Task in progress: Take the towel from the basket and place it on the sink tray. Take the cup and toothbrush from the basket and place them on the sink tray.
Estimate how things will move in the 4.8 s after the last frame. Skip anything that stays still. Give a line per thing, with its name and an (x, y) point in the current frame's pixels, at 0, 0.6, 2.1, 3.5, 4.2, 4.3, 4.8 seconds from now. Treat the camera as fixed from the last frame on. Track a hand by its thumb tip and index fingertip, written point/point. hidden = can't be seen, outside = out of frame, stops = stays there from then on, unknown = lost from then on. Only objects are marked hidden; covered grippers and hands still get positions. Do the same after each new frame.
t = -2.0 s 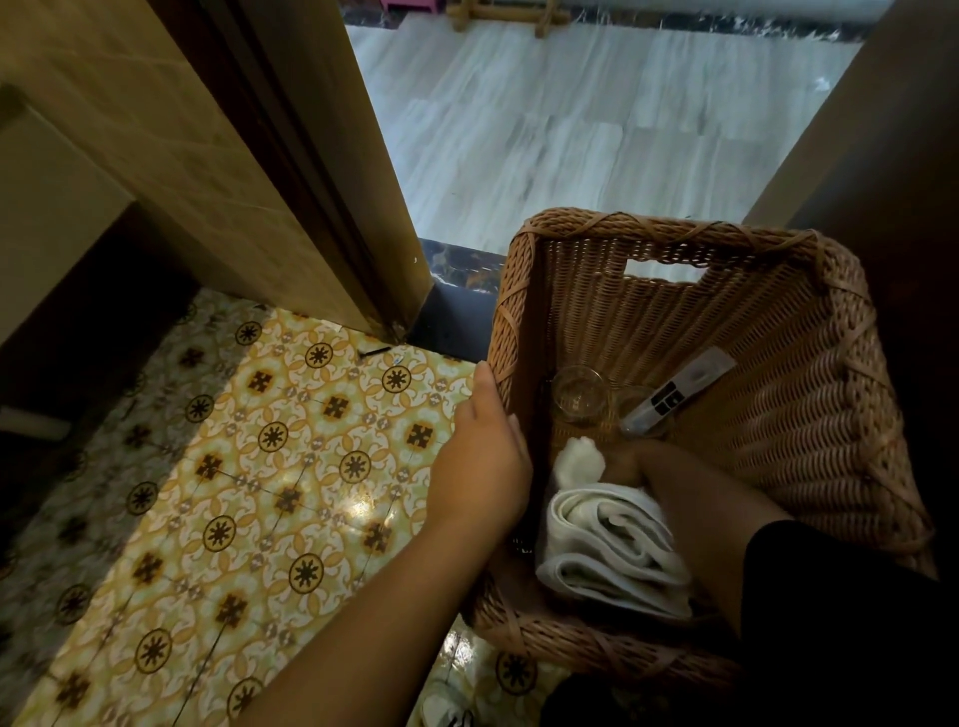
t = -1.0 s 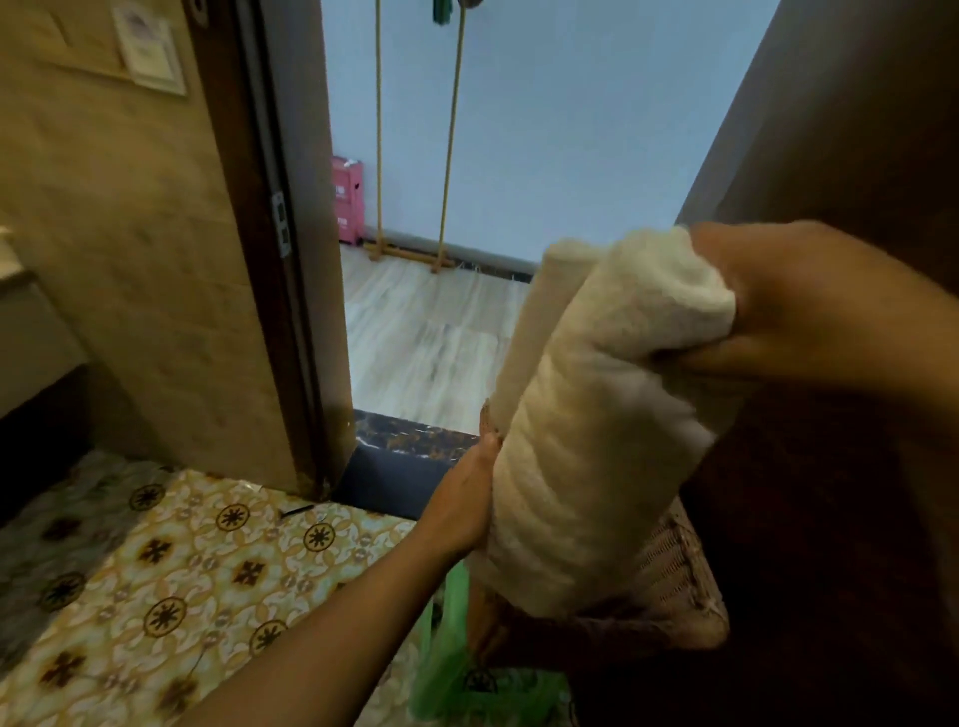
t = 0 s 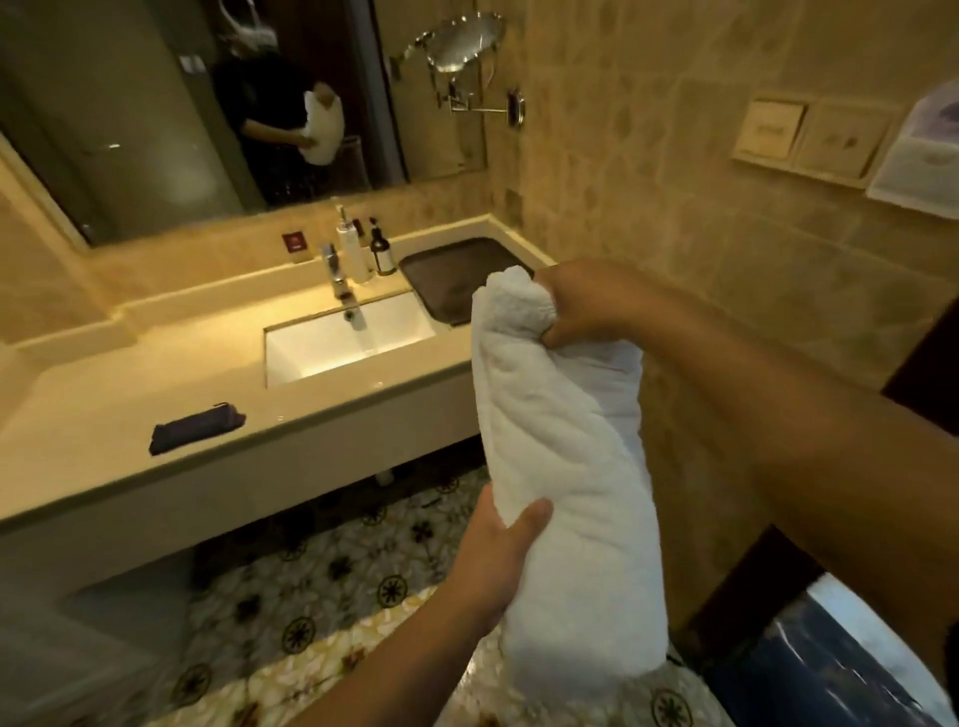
white folded towel: (569, 487) (498, 300) (510, 289) (509, 281) stops
left hand: (549, 501)/(528, 470) (482, 289)/(479, 283) (488, 274)/(476, 282) (472, 253)/(466, 247) (563, 397)/(583, 374) (593, 471)/(623, 443) outside
right hand: (539, 344)/(539, 315) (474, 222)/(470, 209) (477, 252)/(466, 234) (495, 254)/(501, 247) (589, 417)/(626, 413) (624, 499)/(673, 495) unknown

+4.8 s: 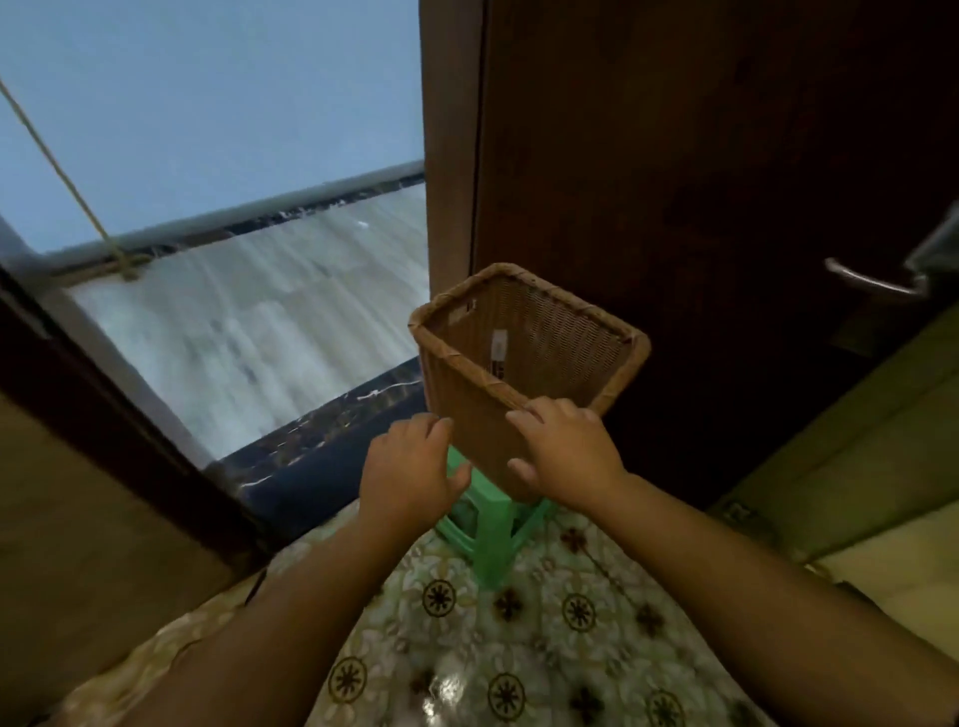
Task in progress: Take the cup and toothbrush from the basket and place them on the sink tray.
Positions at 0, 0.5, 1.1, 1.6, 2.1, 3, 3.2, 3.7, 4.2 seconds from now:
clear plastic cup: hidden hidden hidden (474, 389) (469, 400) (501, 333) (482, 324) (351, 523) outside
clear plastic cup: hidden hidden hidden (500, 375) (494, 383) (527, 307) (506, 294) (382, 438) outside
toothbrush in white packet: (498, 354) (498, 354) (498, 354) (498, 354) (496, 362) (522, 281) (496, 271) (350, 401) outside
left hand: (469, 463)/(449, 429) (533, 351)/(515, 330) (522, 329)/(495, 321) (491, 389)/(460, 404) (487, 398)/(445, 408) (525, 330)/(471, 331) (512, 320)/(453, 324) (391, 502)/(282, 551) outside
right hand: (508, 463)/(509, 412) (560, 358)/(559, 326) (535, 343)/(522, 319) (507, 389)/(506, 364) (497, 401)/(492, 374) (532, 326)/(519, 283) (518, 315)/(494, 267) (405, 467)/(347, 425) outside

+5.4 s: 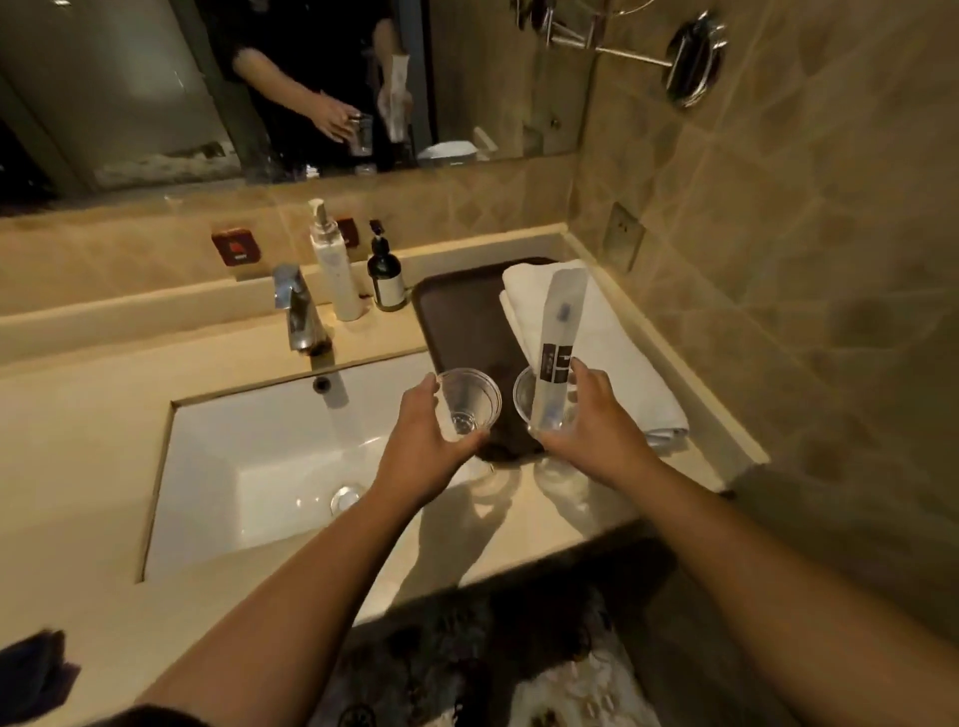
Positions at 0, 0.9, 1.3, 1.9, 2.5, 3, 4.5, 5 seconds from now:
clear plastic cup: (466, 405) (443, 305) stops
clear plastic cup: (541, 397) (488, 310) stops
toothbrush in white packet: (557, 352) (491, 273) (491, 271) (492, 267) (492, 238) (508, 339) (495, 405) (491, 376)
left hand: (493, 427)/(435, 369) (461, 312)/(422, 285) (459, 314)/(421, 286) (459, 311)/(422, 285) (458, 310)/(426, 283) (448, 315)/(429, 296) (490, 409)/(483, 398) (409, 408)/(379, 383)
right hand: (528, 431)/(563, 359) (484, 315)/(499, 275) (483, 311)/(499, 272) (482, 306)/(503, 264) (491, 218)/(490, 226) (499, 307)/(506, 312) (487, 365)/(491, 361) (447, 395)/(444, 364)

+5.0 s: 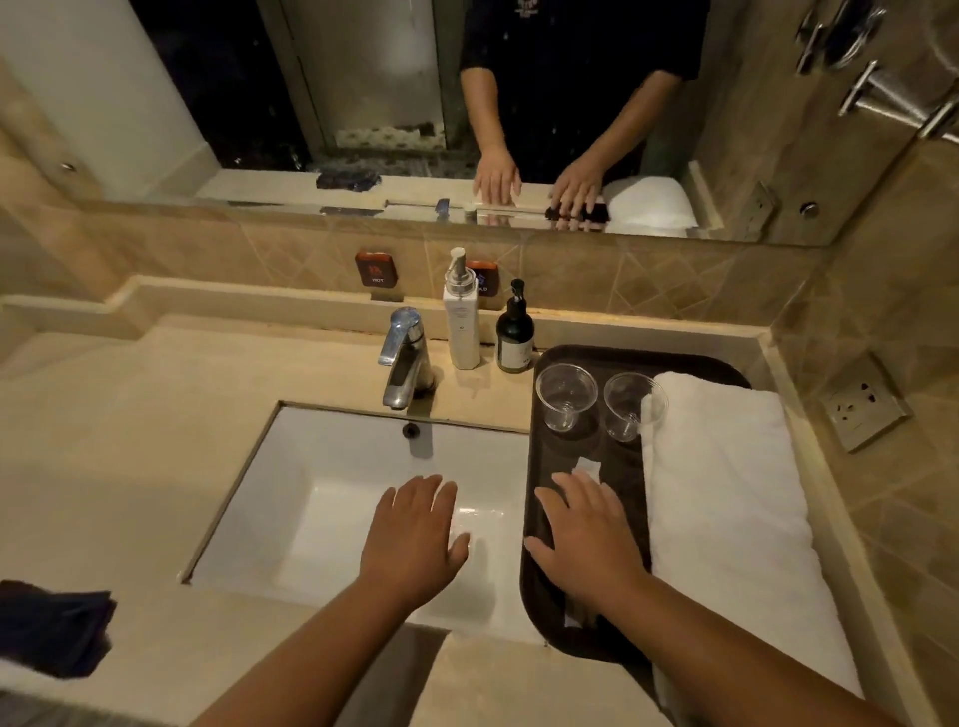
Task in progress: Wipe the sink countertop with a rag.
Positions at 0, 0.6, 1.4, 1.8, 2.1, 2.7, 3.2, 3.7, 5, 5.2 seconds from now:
dark rag: (54, 627) (54, 627) (54, 627) (79, 620) (42, 635) (157, 362) (73, 459) outside (132, 491) (68, 603)
left hand: (471, 530)/(453, 480) (129, 640)/(123, 578) outside outside outside outside outside outside stops
right hand: (521, 532)/(535, 483) (250, 619)/(275, 539) outside outside/(5, 627) outside (103, 344)/(116, 341) (13, 480)/(16, 459) outside (79, 505)/(80, 488) (18, 642)/outside

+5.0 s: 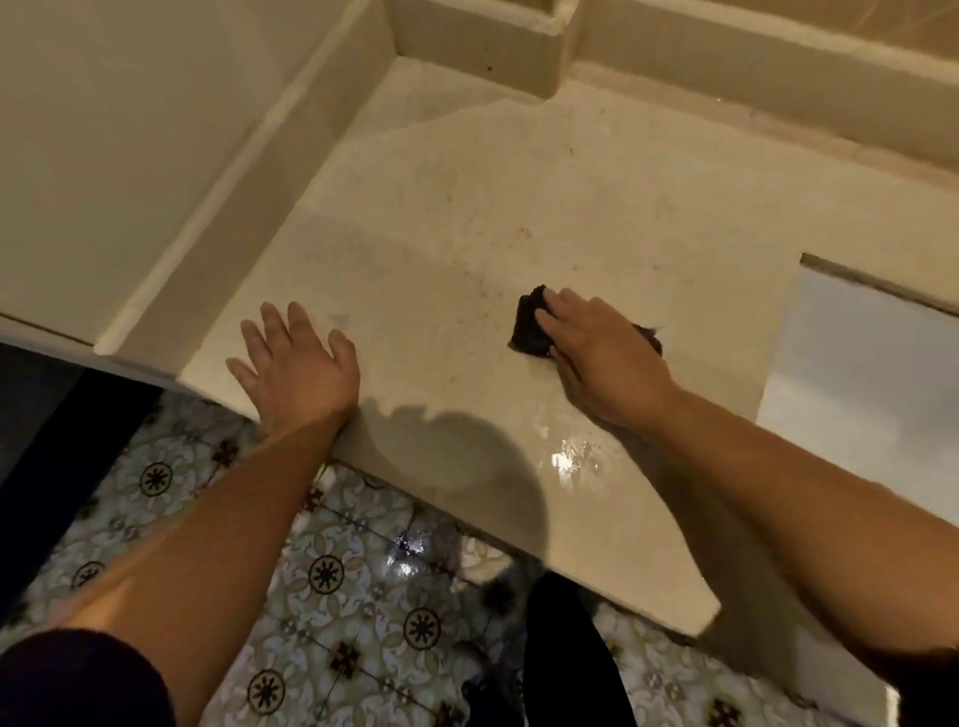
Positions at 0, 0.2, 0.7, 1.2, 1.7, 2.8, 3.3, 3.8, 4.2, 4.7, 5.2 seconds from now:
dark rag: (569, 333) (521, 464) (496, 551) (799, 166) (661, 360) (636, 449) (728, 192) (653, 521) (575, 659) outside hidden
left hand: (331, 336)/(289, 311) (332, 336)/(286, 309) (332, 336)/(286, 309) (332, 338)/(290, 316) (331, 336)/(286, 311) (332, 339)/(288, 312) (332, 337)/(289, 314) (331, 337)/(285, 311) (367, 408)/(337, 367) unknown
right hand: (559, 347)/(542, 320) (521, 504)/(491, 454) (507, 501)/(482, 475) (799, 133)/(780, 124) (643, 387)/(629, 354) (675, 409)/(636, 391) (717, 203)/(716, 176) (635, 549)/(621, 503) (597, 663)/(575, 617) outside unknown

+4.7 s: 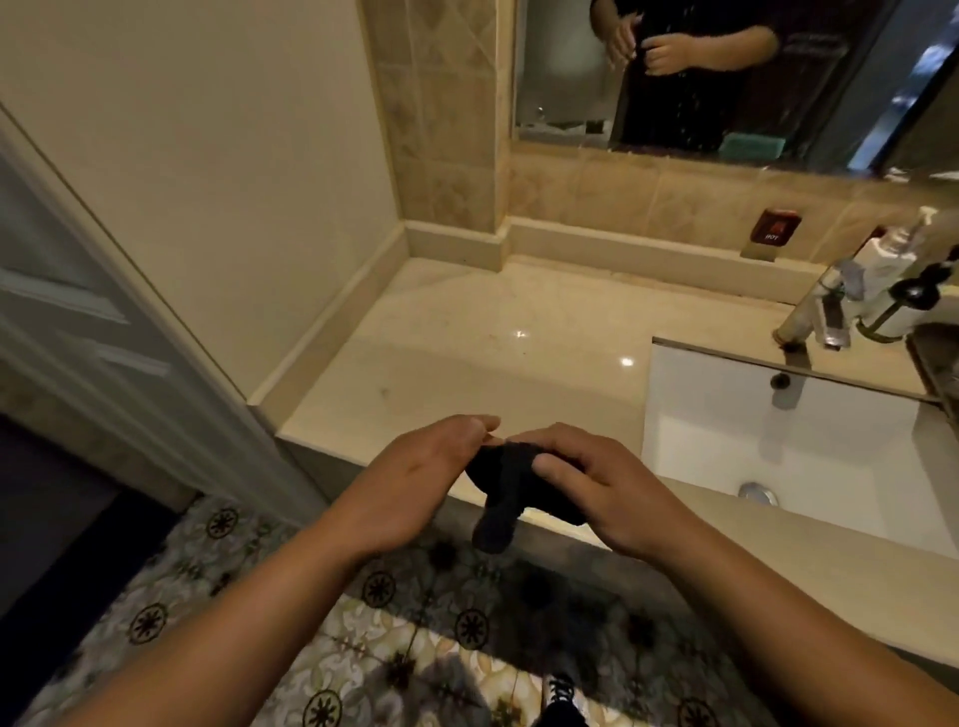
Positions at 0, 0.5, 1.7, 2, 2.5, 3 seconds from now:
dark rag: (517, 487) (621, 358) (564, 342) (538, 445) (545, 432) (545, 431)
left hand: (481, 422)/(508, 420) (591, 337)/(605, 320) (507, 365)/(515, 353) (472, 508)/(493, 485) (510, 408)/(503, 399) (537, 451)/(540, 412)
right hand: (530, 452)/(499, 447) (606, 318)/(618, 319) (612, 381)/(605, 375) (584, 496)/(576, 495) (585, 420)/(590, 422) (541, 460)/(559, 427)

